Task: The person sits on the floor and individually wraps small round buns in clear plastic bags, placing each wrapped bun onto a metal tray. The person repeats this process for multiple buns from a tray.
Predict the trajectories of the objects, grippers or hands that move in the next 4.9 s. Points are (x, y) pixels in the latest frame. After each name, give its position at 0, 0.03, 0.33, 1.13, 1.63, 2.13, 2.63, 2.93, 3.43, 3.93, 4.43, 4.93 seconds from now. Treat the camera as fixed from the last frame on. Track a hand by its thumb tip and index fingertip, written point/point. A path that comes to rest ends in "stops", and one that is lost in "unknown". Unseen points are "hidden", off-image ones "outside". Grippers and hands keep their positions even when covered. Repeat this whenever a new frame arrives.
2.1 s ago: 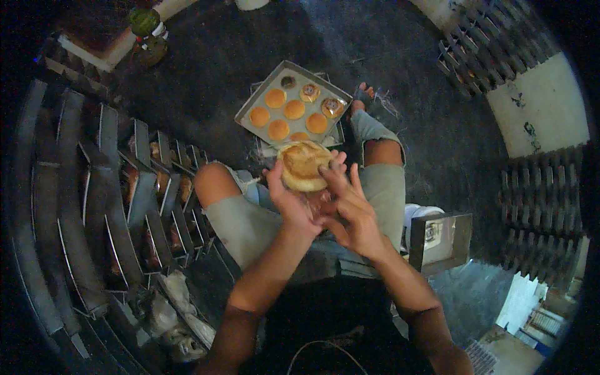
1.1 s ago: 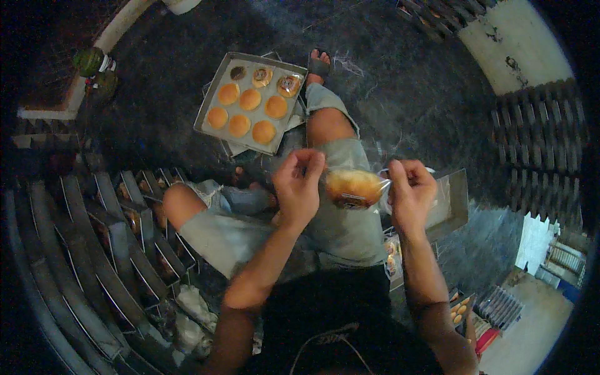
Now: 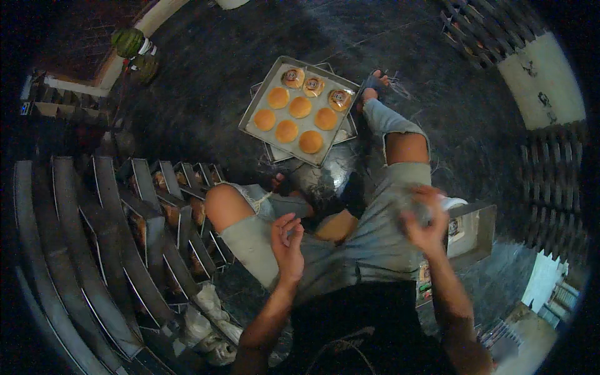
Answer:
round golden bun: (278, 97) (278, 97) (278, 97) (278, 97) (278, 97) (282, 95) (285, 102) (348, 150) (346, 205) (322, 174) (342, 177) (373, 174)
clear plastic bag with logo: hidden hidden (456, 229) (435, 205) (228, 136) (202, 117) (254, 139) (325, 156) (308, 138) (316, 164) (340, 180) (369, 180)
left hand: (301, 222)/(293, 211) (303, 224)/(294, 212) (359, 212)/(353, 195) (417, 195)/(416, 195) (212, 143)/(217, 139) (210, 143)/(211, 140) (219, 139)/(230, 138) (291, 145)/(293, 149) (352, 235)/(337, 135) (316, 206)/(332, 147) (316, 183)/(350, 146) (348, 175)/(384, 153)
right hand: (406, 217)/(411, 200) (439, 212)/(448, 204) (468, 231)/(474, 227) (471, 226)/(479, 206) (311, 135)/(312, 125) (283, 97)/(288, 82) (292, 99)/(297, 96) (368, 152)/(359, 142) (354, 237)/(341, 218) (329, 223)/(318, 196) (373, 245)/(376, 233) (395, 237)/(400, 233)

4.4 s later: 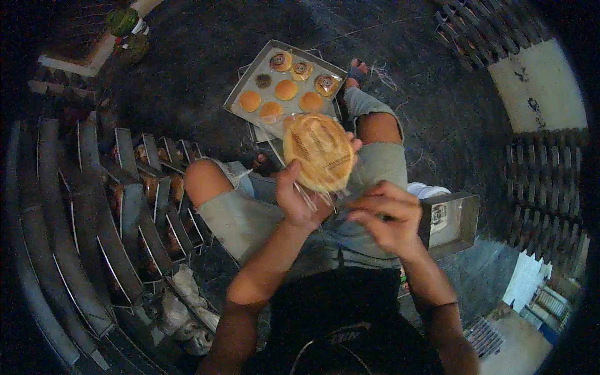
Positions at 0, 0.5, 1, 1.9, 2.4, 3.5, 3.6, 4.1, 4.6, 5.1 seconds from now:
round golden bun: (318, 152) (342, 155) (370, 182) (362, 195) (370, 194) (267, 78) stops
clear plastic bag with logo: (316, 157) (336, 163) (364, 186) (361, 194) (369, 193) (266, 77) stops
clear plastic bag with logo: hidden hidden hidden hidden hidden hidden hidden (435, 218) (453, 186) (330, 141)
left hand: (292, 155)/(326, 123) (324, 148)/(360, 131) (344, 159)/(379, 160) (356, 152)/(354, 152) (358, 165)/(356, 168) (263, 188)/(261, 178) (269, 197)/(263, 187) (324, 190)/(317, 174) (429, 196)/(426, 185) (278, 131)/(282, 138)
right hand: (351, 222)/(354, 208) (374, 215)/(378, 209) (415, 191)/(417, 181) (421, 179)/(421, 188) (425, 192)/(427, 203) (286, 132)/(280, 102) (303, 170)/(296, 141) (442, 217)/(450, 217) (464, 207)/(468, 207) (372, 146)/(375, 149)

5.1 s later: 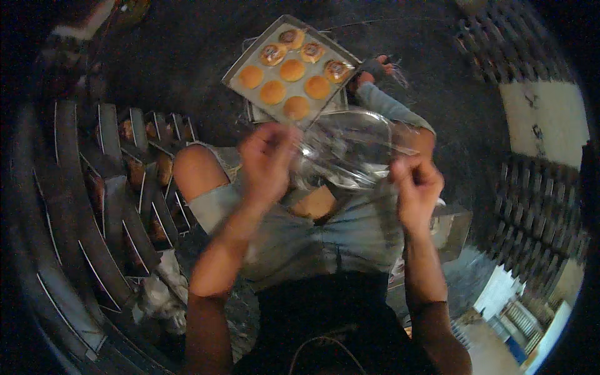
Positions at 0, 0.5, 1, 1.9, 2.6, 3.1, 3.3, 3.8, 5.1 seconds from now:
round golden bun: (292, 70) (295, 72) (294, 67) (344, 178) (323, 157) (340, 158) (334, 154) (387, 190) (310, 76)
clear plastic bag with logo: (349, 150) (170, 173) (216, 150) (312, 122) (319, 157) (328, 163) (325, 159) (381, 187) (310, 76)
left hand: (292, 130)/(294, 137) (179, 121)/(180, 116) (186, 124)/(194, 121) (370, 276)/(356, 151) (298, 169)/(341, 144) (332, 170)/(362, 145) (335, 157)/(366, 142) (373, 194)/(369, 171) (272, 171)/(269, 156)
right hand: (392, 163)/(394, 166) (293, 78)/(302, 66) (289, 61)/(297, 58) (338, 239)/(349, 219) (354, 264)/(359, 251) (374, 234)/(380, 221) (346, 241)/(349, 231) (433, 207)/(432, 203) (307, 115)/(312, 83)

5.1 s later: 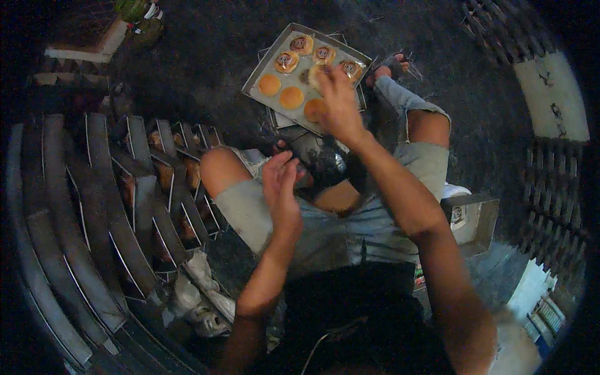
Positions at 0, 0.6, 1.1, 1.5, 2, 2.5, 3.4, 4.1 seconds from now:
round golden bun: (322, 79) (304, 80) stops
round golden bun: (337, 90) (337, 90) (337, 90) (337, 90) (335, 92) (329, 96) (390, 174) (341, 155)
clear plastic bag with logo: (322, 79) (304, 79) stops
clear plastic bag with logo: hidden (461, 221) (466, 204) (392, 186) (191, 127) (195, 127) (351, 165) (321, 135)
left hand: (287, 166)/(285, 153) (330, 181)/(325, 166) (407, 214)/(410, 194) (363, 172)/(360, 174) (211, 126)/(214, 120) (209, 130)/(217, 124) (314, 151)/(295, 127) (318, 190)/(313, 141)
right hand: (319, 113)/(317, 82) (468, 223)/(473, 218) (464, 212)/(469, 215) (401, 194)/(406, 186) (333, 107)/(333, 86) (318, 95)/(327, 86) (414, 182)/(399, 160) (339, 202)/(344, 172)

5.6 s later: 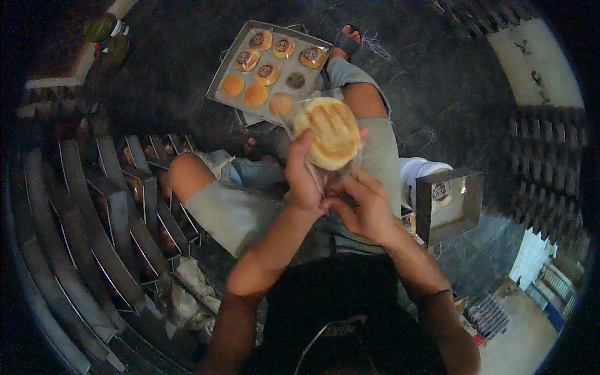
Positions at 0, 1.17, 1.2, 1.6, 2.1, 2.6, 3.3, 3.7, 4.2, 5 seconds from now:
round golden bun: (327, 133) (384, 158) (384, 165) (351, 141) (292, 76) stops
round golden bun: (280, 104) (280, 104) (280, 104) (280, 104) (280, 104) (280, 104) (280, 104) (280, 104) (284, 103) (289, 85)
clear plastic bag with logo: (324, 139) (383, 160) (383, 165) (351, 141) (291, 75) stops
clear plastic bag with logo: hidden hidden hidden hidden hidden (437, 194) (443, 177) (338, 158) (151, 126) (238, 120)
left hand: (297, 130)/(333, 111) (351, 149)/(349, 152) (352, 158)/(349, 160) (285, 137)/(288, 128) (243, 186)/(238, 175) (301, 168)/(300, 155) (402, 197)/(396, 168) (316, 151)/(314, 162) (160, 125)/(165, 124) (196, 114)/(204, 120)
right hand: (327, 211)/(326, 196) (418, 187)/(421, 193) (416, 203)/(419, 208) (345, 156)/(364, 125) (437, 169)/(442, 167) (453, 191)/(458, 190) (467, 178)/(468, 178) (365, 160)/(369, 163) (286, 115)/(287, 98) (284, 75)/(293, 67)

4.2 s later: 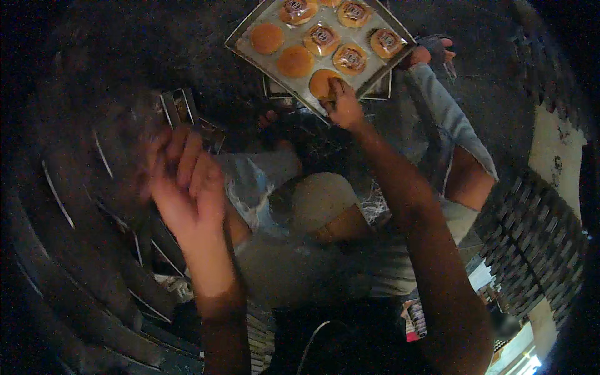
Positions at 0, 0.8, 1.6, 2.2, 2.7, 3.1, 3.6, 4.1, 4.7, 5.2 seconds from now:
round golden bun: (326, 84) (392, 129) (383, 296) (357, 244) (341, 172) (396, 215) (416, 213) (386, 224) (326, 88) (326, 88)
clear plastic bag with logo: (127, 145) (293, 124) (347, 142) (326, 162) (325, 150) (386, 200) (410, 203) (383, 219) (325, 88) (325, 88)
left hand: (145, 151)/(155, 149) (223, 139)/(235, 144) outside/(437, 361) outside/(413, 307) (346, 293)/(410, 248) (396, 270)/(432, 259) (451, 268)/(449, 262) (395, 243)/(391, 232) (295, 247)/(285, 223) (344, 264)/(342, 240)
right hand: (324, 100)/(332, 78) (411, 136)/(411, 106) (387, 346)/(398, 369) (369, 325)/(380, 344) (355, 308)/(370, 306) (434, 299)/(440, 298) (471, 271)/(466, 270) (407, 284)/(431, 270) (433, 257)/(449, 249) (451, 236)/(456, 236)

